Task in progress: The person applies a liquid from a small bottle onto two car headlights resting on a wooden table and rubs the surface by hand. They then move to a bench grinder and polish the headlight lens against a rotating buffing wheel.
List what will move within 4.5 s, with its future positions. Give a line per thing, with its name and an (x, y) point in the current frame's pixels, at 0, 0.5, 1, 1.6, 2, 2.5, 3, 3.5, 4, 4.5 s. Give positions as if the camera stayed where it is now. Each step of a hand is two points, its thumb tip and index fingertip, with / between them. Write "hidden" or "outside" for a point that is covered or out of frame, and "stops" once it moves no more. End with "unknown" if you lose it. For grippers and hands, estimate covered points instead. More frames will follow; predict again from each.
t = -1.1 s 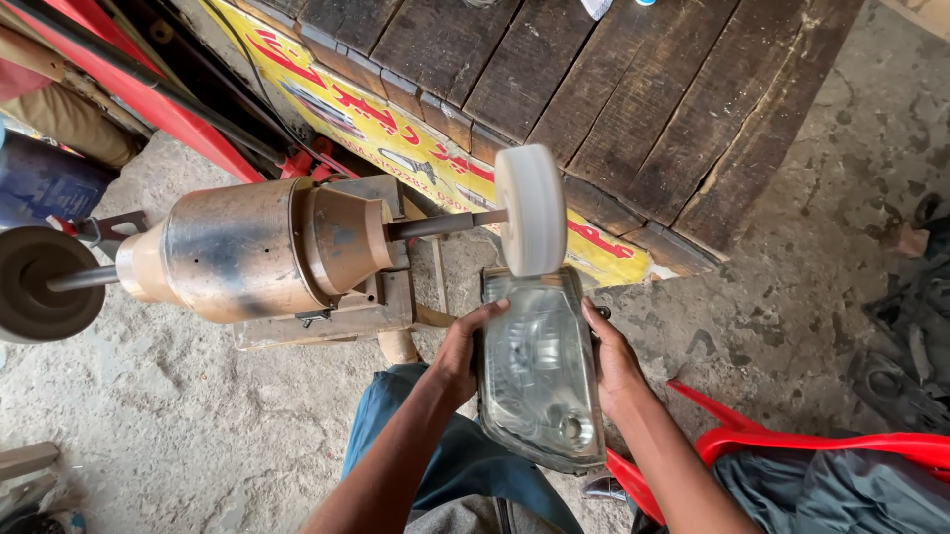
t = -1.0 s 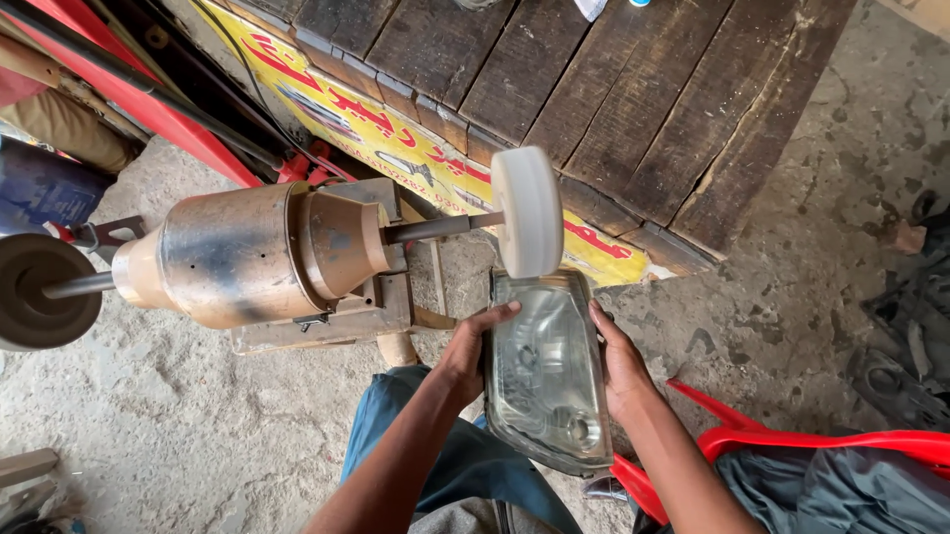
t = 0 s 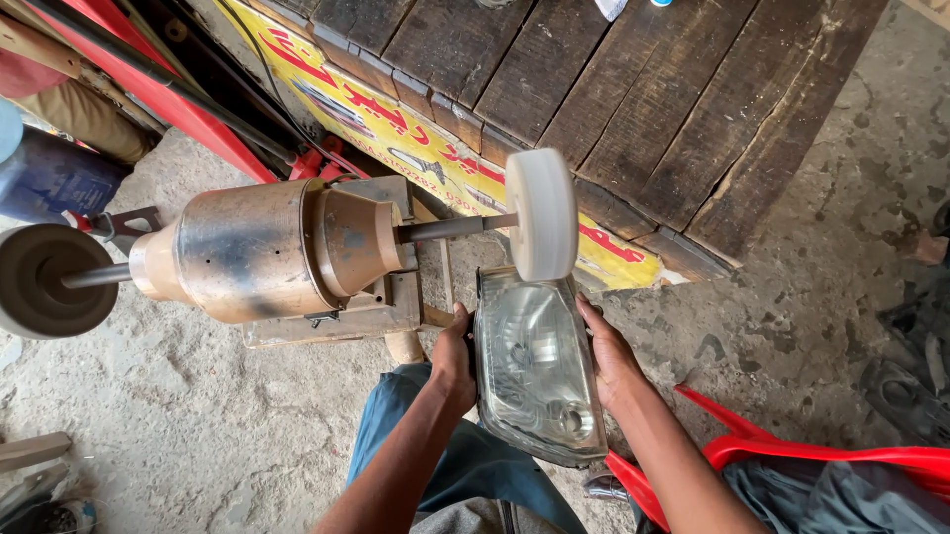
clear-lens car headlight: (536, 366) (572, 376) (530, 371) (530, 369) (555, 372) (544, 365) (540, 359) stops
left hand: (459, 305)/(490, 309) (532, 295)/(542, 306) (478, 299)/(502, 313) (483, 299)/(501, 319) (536, 291)/(524, 305) (518, 293)/(504, 309) (504, 286)/(493, 304) (518, 285)/(509, 310) (513, 289)/(505, 311) (491, 289)/(497, 312)
right hand: (575, 290)/(567, 309) (613, 310)/(596, 327) (560, 299)/(556, 315) (557, 299)/(557, 313) (601, 309)/(590, 320) (585, 297)/(576, 309) (569, 283)/(561, 298) (575, 294)/(569, 305) (576, 292)/(570, 306) (569, 283)/(556, 297)

